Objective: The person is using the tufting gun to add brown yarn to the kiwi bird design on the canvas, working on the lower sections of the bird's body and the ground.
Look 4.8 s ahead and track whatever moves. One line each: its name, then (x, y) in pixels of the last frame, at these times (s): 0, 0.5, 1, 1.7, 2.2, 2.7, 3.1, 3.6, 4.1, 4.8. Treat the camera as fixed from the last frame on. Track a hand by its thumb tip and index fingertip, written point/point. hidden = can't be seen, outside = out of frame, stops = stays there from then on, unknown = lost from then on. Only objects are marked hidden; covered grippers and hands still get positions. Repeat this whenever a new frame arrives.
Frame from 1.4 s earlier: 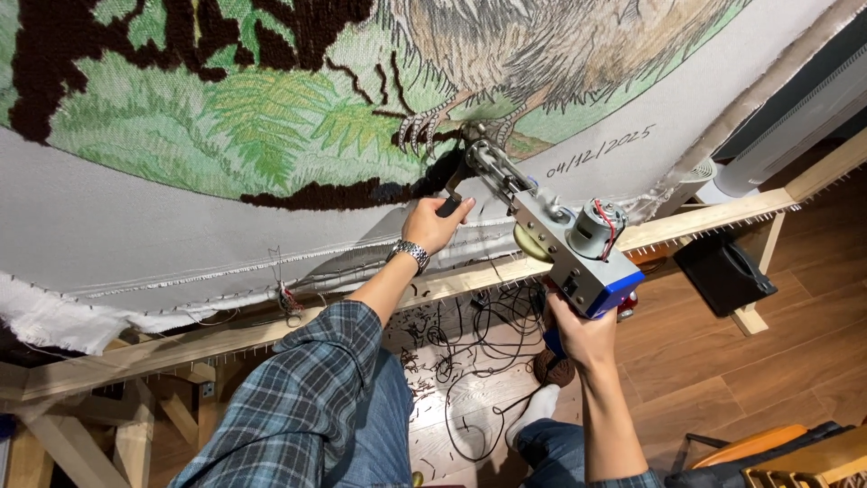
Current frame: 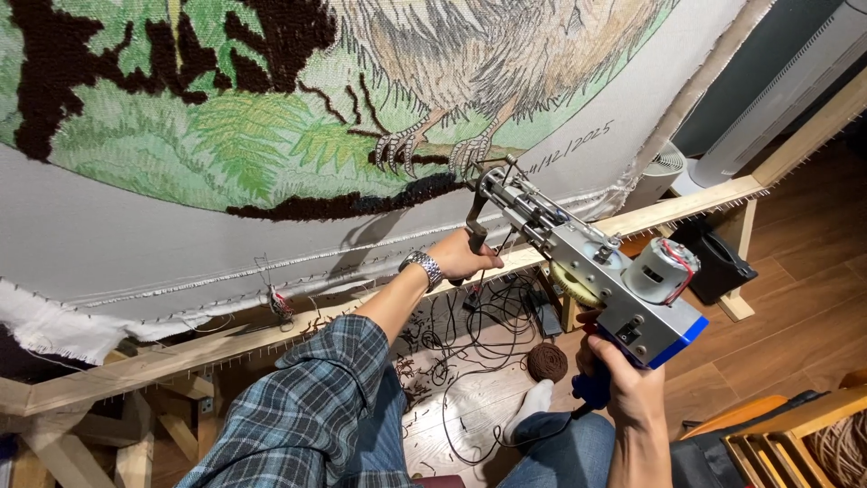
silver and blue tufting gun: (603, 278) (588, 274) (582, 272) (520, 287) (401, 333) (422, 368) (405, 369) (446, 375) (424, 380) (381, 383)
brown yarn strand: (509, 237) (493, 244) (478, 238) (424, 296) hidden hidden hidden (296, 366) (324, 302) (259, 336)
left hand: (505, 264)/(494, 271) (488, 255)/(495, 253) (477, 262)/(478, 267) (421, 286)/(423, 276) (333, 348)/(327, 350) (344, 391)/(342, 382) (342, 392)/(344, 380) (341, 384)/(342, 378) (341, 400)/(341, 400) (258, 361)/(255, 324)
right hand: (590, 338)/(598, 327) (572, 340)/(575, 323) (564, 340)/(568, 322) (529, 336)/(550, 313) (410, 406)/(416, 362) (460, 435)/(454, 393) (304, 391)/(301, 364) (294, 377)/(299, 377) (361, 251)/(351, 261) (257, 314)/(249, 328)

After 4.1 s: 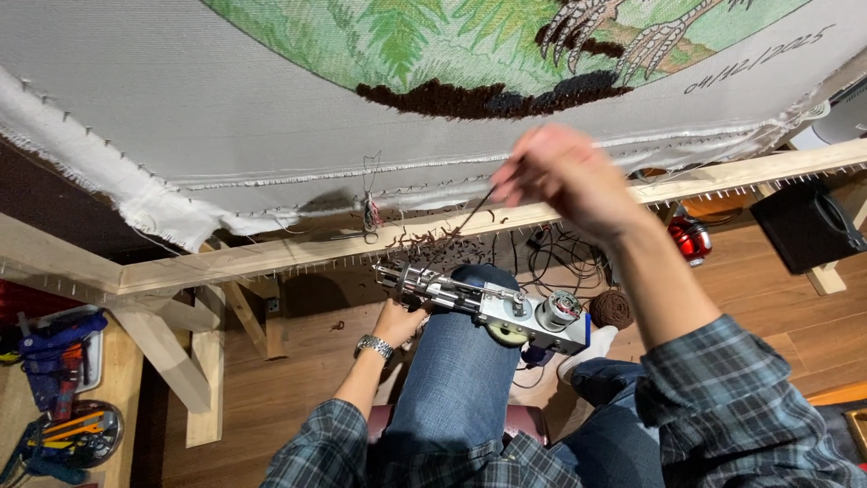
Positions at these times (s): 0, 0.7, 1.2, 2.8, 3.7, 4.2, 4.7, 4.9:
brown yarn strand: (477, 209) (413, 237) (385, 249) (587, 246) (659, 177) (650, 193) (435, 235) (429, 245)
left hand: (424, 318)/(421, 317) (379, 267)/(373, 227) (356, 211)/(386, 209) (336, 268)/(353, 276) (340, 245)/(341, 235) (435, 216)/(430, 202) (431, 227)/(428, 217) (421, 223)/(414, 218)
right hand: (535, 150)/(518, 162) (416, 211)/(399, 227) (406, 291)/(391, 258) (777, 203)/(791, 195) unknown

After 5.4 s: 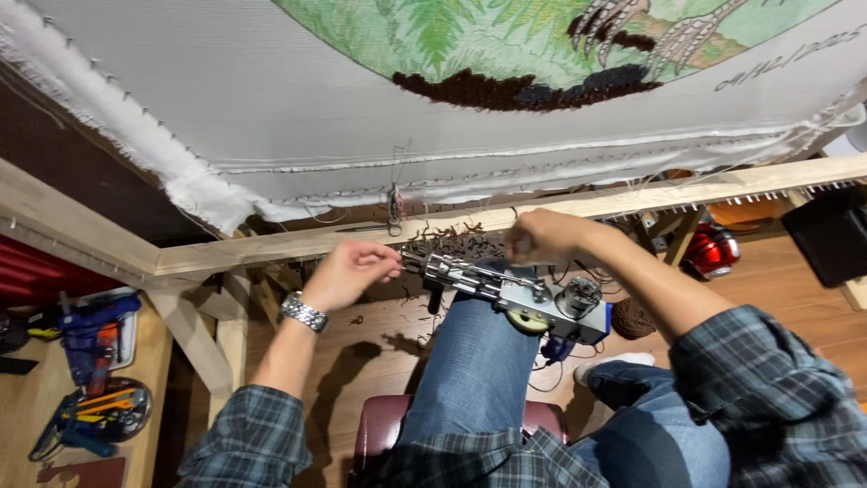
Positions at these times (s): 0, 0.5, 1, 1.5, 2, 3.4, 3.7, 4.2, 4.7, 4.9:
wire yarn threader with tassel: (396, 202) (396, 202) (396, 202) (383, 204) (371, 206) (400, 246) (402, 238) (402, 237) (400, 240) (398, 245)
brown yarn strand: (454, 255) (444, 251) (438, 254) (440, 201) (448, 200) (414, 235) (414, 229) (418, 232) (411, 236) (410, 237)
left hand: (392, 265)/(398, 256) (420, 275)/(424, 246) (428, 262)/(431, 254) (420, 158)/(409, 146) (378, 195)/(386, 186) (398, 256)/(407, 234) (406, 251)/(411, 241) (409, 247)/(411, 227) (408, 249)/(415, 236) (403, 251)/(412, 242)
right hand: (510, 270)/(510, 261) (487, 265)/(480, 257) (441, 270)/(440, 249) (437, 212)/(433, 215) (448, 209)/(443, 200) (409, 248)/(422, 250) (411, 233)/(418, 234) (425, 243)/(424, 241) (415, 241)/(408, 238) (415, 242)/(408, 239)

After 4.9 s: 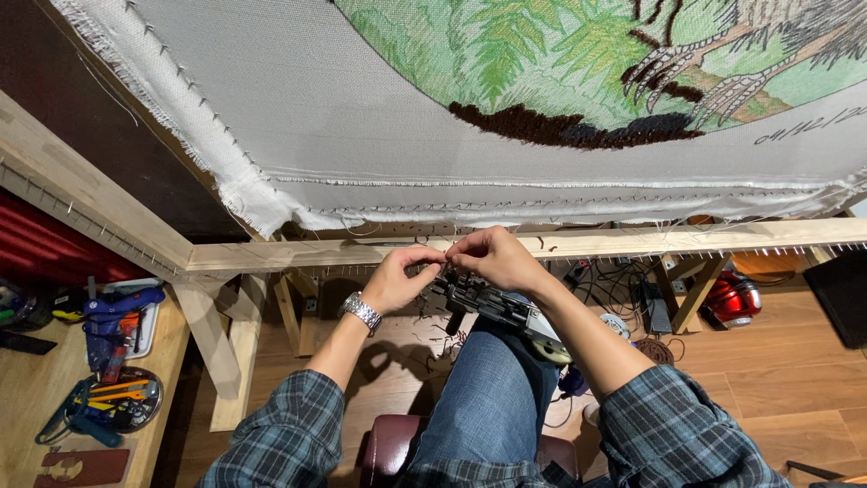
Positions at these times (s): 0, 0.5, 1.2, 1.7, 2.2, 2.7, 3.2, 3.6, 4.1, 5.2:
silver and blue tufting gun: (526, 316) (526, 316) (526, 316) (526, 316) (526, 316) (526, 316) (526, 316) (526, 316) (519, 306) (816, 272)
wire yarn threader with tassel: (439, 263) (432, 263) (420, 276) (421, 288) (380, 341) (414, 251) (430, 230) (446, 215) stops
brown yarn strand: (447, 256) (440, 258) (430, 265) (433, 270) (432, 271) hidden hidden hidden hidden (558, 178)
left hand: (437, 269)/(447, 261) (430, 267)/(434, 261) (416, 270)/(423, 268) (413, 291)/(419, 285) (379, 318)/(383, 314) (412, 254)/(415, 243) (422, 246)/(425, 231) (423, 320)/(426, 292) (453, 317)/(453, 326) (569, 242)/(573, 258)
right hand: (452, 262)/(444, 258) (446, 261)/(438, 256) (442, 271)/(433, 267) (441, 279)/(438, 273) (444, 281)/(439, 271) (428, 224)/(434, 207) (468, 167)/(468, 160) (453, 173)/(457, 170) (567, 279)/(558, 277) (734, 352)/(753, 308)

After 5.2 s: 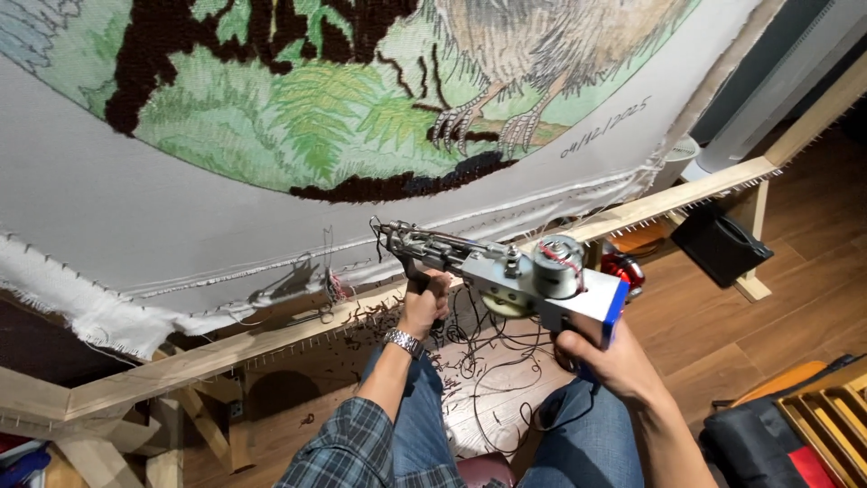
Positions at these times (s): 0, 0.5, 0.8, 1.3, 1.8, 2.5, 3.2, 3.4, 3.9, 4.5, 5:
silver and blue tufting gun: (512, 275) (624, 257) (638, 226) (671, 187) (694, 162) (681, 203) (675, 229) (684, 228) (688, 241) (702, 249) (708, 243)
brown yarn strand: (406, 228) (502, 206) (524, 189) (509, 199) (499, 193) (473, 193) (527, 290) (530, 291) (562, 278) (567, 285) (561, 279)
left hand: (443, 276)/(450, 290) (519, 295)/(540, 275) (518, 269)/(507, 287) (505, 278)/(499, 299) (503, 260)/(496, 289) (492, 275)/(489, 290) (510, 277)/(513, 271) (516, 272)/(516, 269) (555, 251)/(553, 248) (568, 276)/(580, 265) (564, 274)/(570, 276)
right hand: (559, 337)/(579, 293) (632, 339)/(642, 339) (662, 317)/(628, 303) (785, 302)/(662, 289) (584, 307)/(567, 295) (773, 304)/(649, 289) (643, 340)/(650, 333) (657, 335)/(658, 336) (675, 338)/(680, 335) (693, 345)/(698, 342) (701, 341)/(703, 334)

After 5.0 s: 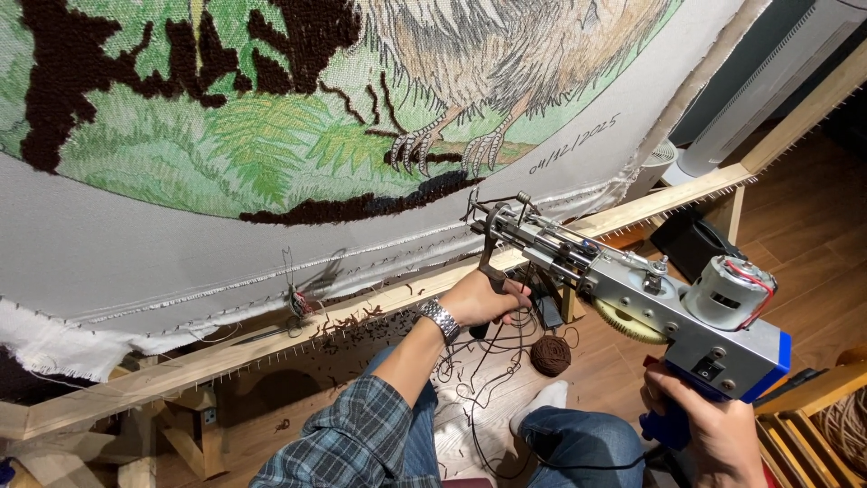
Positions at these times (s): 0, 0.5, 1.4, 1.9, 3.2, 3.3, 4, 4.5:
silver and blue tufting gun: (643, 301) (638, 284) (603, 275) (581, 256) (514, 220) (508, 225) (525, 216) (537, 219)
brown yarn strand: (520, 305) (523, 298) (505, 276) (485, 257) (452, 235) (450, 238) (459, 225) (462, 232)
left hand: (523, 300)/(530, 302) (524, 285)/(538, 284) (515, 266)/(511, 251) (503, 233)/(499, 231) (469, 199)/(467, 197) (466, 199)/(463, 196) (466, 193)/(467, 191) (455, 211)/(459, 184)
right hand: (652, 375)/(655, 366) (648, 358)/(653, 356) (604, 353)/(605, 354) (578, 331)/(580, 324) (522, 294)/(536, 277) (518, 300)/(535, 278) (514, 279)/(505, 269) (527, 289)/(538, 304)

